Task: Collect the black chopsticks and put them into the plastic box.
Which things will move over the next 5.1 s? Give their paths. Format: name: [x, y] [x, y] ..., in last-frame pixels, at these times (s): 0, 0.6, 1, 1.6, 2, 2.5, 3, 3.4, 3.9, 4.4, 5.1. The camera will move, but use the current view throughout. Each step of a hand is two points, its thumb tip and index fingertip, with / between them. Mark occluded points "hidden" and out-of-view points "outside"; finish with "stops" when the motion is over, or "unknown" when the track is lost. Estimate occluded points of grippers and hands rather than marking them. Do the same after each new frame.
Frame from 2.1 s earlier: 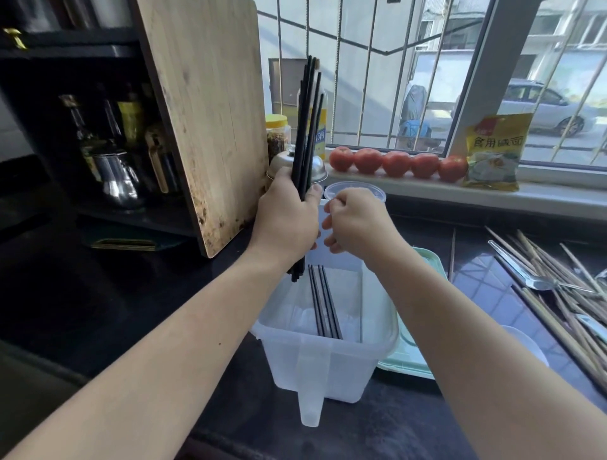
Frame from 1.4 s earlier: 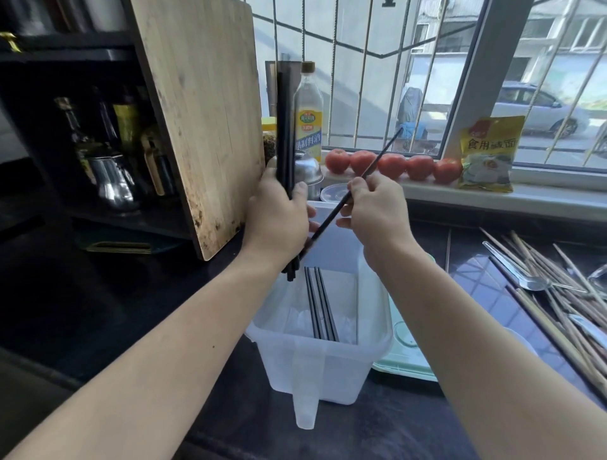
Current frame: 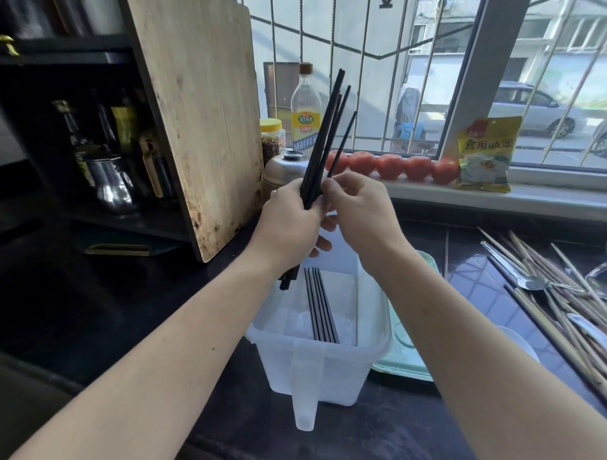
bundle of black chopsticks: [313, 180] [283, 170] [301, 174] [288, 164] [292, 166] [314, 179] [280, 159] [291, 168] [309, 178] [280, 168] [305, 176]
black chopstick: [329, 175] [328, 303] hidden hidden hidden hidden hidden hidden hidden hidden hidden
black chopstick: hidden hidden hidden [325, 272] [321, 305] hidden hidden hidden hidden hidden hidden
black chopstick: hidden hidden hidden hidden hidden [322, 176] [323, 275] hidden hidden hidden hidden
left hand: [331, 187]/[336, 191] [298, 174]/[299, 185] [315, 175]/[320, 195] [296, 176]/[304, 187] [300, 176]/[306, 193] [323, 187]/[332, 205] [291, 169]/[298, 189] [304, 173]/[306, 197] [321, 186]/[334, 199] [294, 176]/[304, 192] [317, 181]/[317, 208]
right hand: [328, 180]/[317, 194] [322, 262]/[321, 252] [329, 188]/[314, 198] [316, 220]/[324, 237] [322, 259]/[328, 262] [321, 178]/[311, 197] [322, 245]/[328, 253] [326, 253]/[331, 261] [323, 178]/[306, 189] [330, 193]/[334, 207] [330, 203]/[325, 203]

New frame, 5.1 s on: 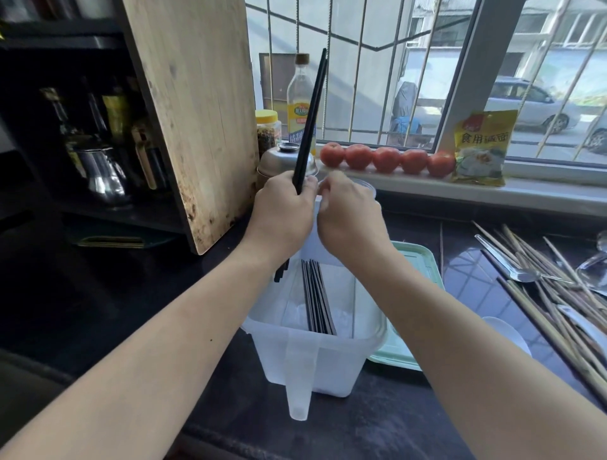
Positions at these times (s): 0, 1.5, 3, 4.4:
bundle of black chopsticks: [302, 167] [286, 164] [298, 157] [307, 191]
left hand: [313, 173]/[313, 200] [295, 167]/[307, 176] [309, 170]/[324, 180] [318, 198]/[335, 213]
right hand: [327, 195]/[321, 195] [323, 227]/[320, 228] [310, 166]/[302, 161] [317, 176]/[307, 189]

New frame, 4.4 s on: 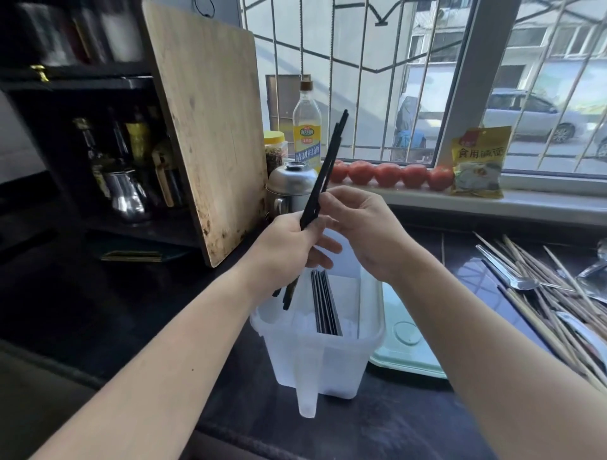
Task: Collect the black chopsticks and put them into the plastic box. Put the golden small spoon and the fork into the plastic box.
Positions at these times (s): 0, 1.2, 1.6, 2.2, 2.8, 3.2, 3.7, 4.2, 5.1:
bundle of black chopsticks: [312, 207] [301, 203] [281, 199] [304, 207] [288, 201] [298, 214] hidden hidden hidden
black chopstick: hidden [332, 193] [335, 271] hidden hidden hidden hidden hidden hidden
left hand: [322, 213]/[337, 226] [311, 206]/[328, 216] [293, 194]/[304, 218] [314, 203]/[320, 234] [301, 194]/[308, 224] [310, 207]/[320, 233] [295, 214]/[296, 221] [298, 216]/[300, 229] [458, 326]/[473, 323]
right hand: [321, 194]/[312, 205] [335, 185]/[329, 189] [337, 243]/[341, 257] [320, 187]/[309, 202] [333, 252]/[343, 268] [314, 175]/[315, 205] [335, 240]/[342, 250] [338, 230]/[344, 243] outside/[593, 301]

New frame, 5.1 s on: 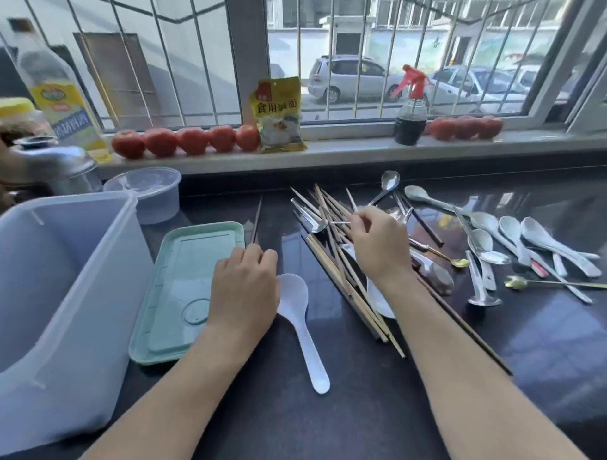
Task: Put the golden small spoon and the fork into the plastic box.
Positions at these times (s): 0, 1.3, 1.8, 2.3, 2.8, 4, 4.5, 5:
small golden spoon: [441, 255] hidden [427, 229] [372, 268] [345, 234] hidden outside outside
small golden flower-shaped spoon: [552, 284] [552, 284] [552, 284] [552, 284] [547, 287] outside [100, 313] [91, 323]
left hand: [253, 287]/[260, 281] [306, 250]/[286, 270] [308, 256]/[303, 258] [348, 267]/[357, 260] [331, 246]/[326, 254] unknown
right hand: [357, 216]/[350, 229] [457, 256]/[453, 250] [450, 231]/[454, 234] [385, 268]/[382, 279] [523, 281]/[510, 279] [45, 232]/[45, 237] [133, 260]/[136, 258] outside

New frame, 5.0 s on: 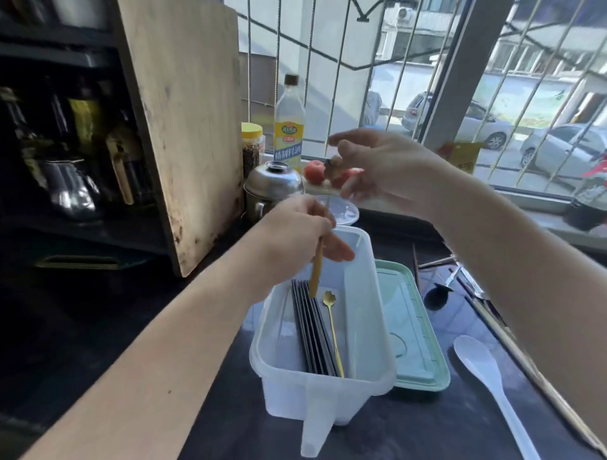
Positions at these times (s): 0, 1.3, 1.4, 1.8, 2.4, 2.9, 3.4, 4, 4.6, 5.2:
small golden spoon: [322, 228] [346, 326] [346, 327] [340, 334] [336, 335] [336, 335] hidden hidden hidden hidden
left hand: [324, 221]/[334, 224] [297, 264]/[295, 245] [294, 264]/[294, 245] [293, 264]/[294, 245] [292, 264]/[293, 246] [287, 264]/[292, 248] [465, 221]/[502, 212] [603, 365]/[586, 346] [583, 360]/[587, 358] [578, 361]/[581, 360]
right hand: [336, 149]/[328, 156] [343, 266]/[342, 268] [343, 273]/[341, 274] [339, 288]/[343, 291] [329, 289]/[344, 287] [338, 290]/[342, 291] [451, 231]/[440, 246] outside outside outside

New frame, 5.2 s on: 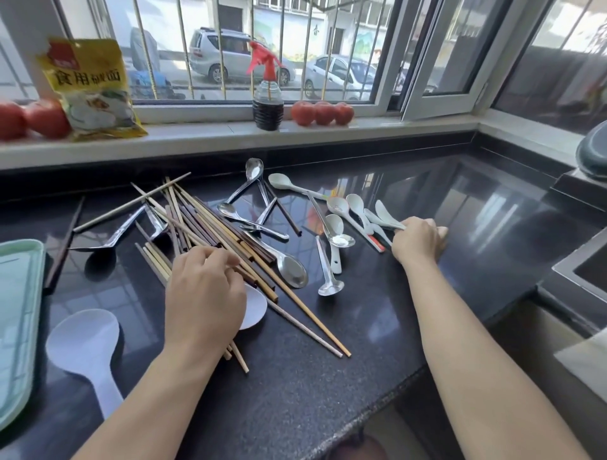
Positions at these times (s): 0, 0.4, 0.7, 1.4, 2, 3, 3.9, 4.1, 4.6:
white ceramic spoon: [393, 219] [397, 214] [370, 179] [285, 212] [285, 221] [285, 221] hidden hidden hidden
white ceramic spoon: [380, 221] [384, 212] [357, 179] [256, 218] [268, 229] [268, 229] hidden hidden hidden
small metal fork: [393, 233] [393, 233] [393, 233] [393, 233] [392, 224] [371, 186] hidden outside outside
left hand: [225, 270]/[234, 265] [230, 270]/[238, 266] [224, 269]/[234, 264] [222, 276]/[230, 271] [220, 279]/[229, 274] [229, 258]/[241, 248] unknown
right hand: [407, 232]/[400, 229] [416, 231]/[403, 223] [394, 203]/[388, 199] [293, 237]/[295, 239] [413, 236]/[405, 234] [377, 211]/[371, 205] unknown

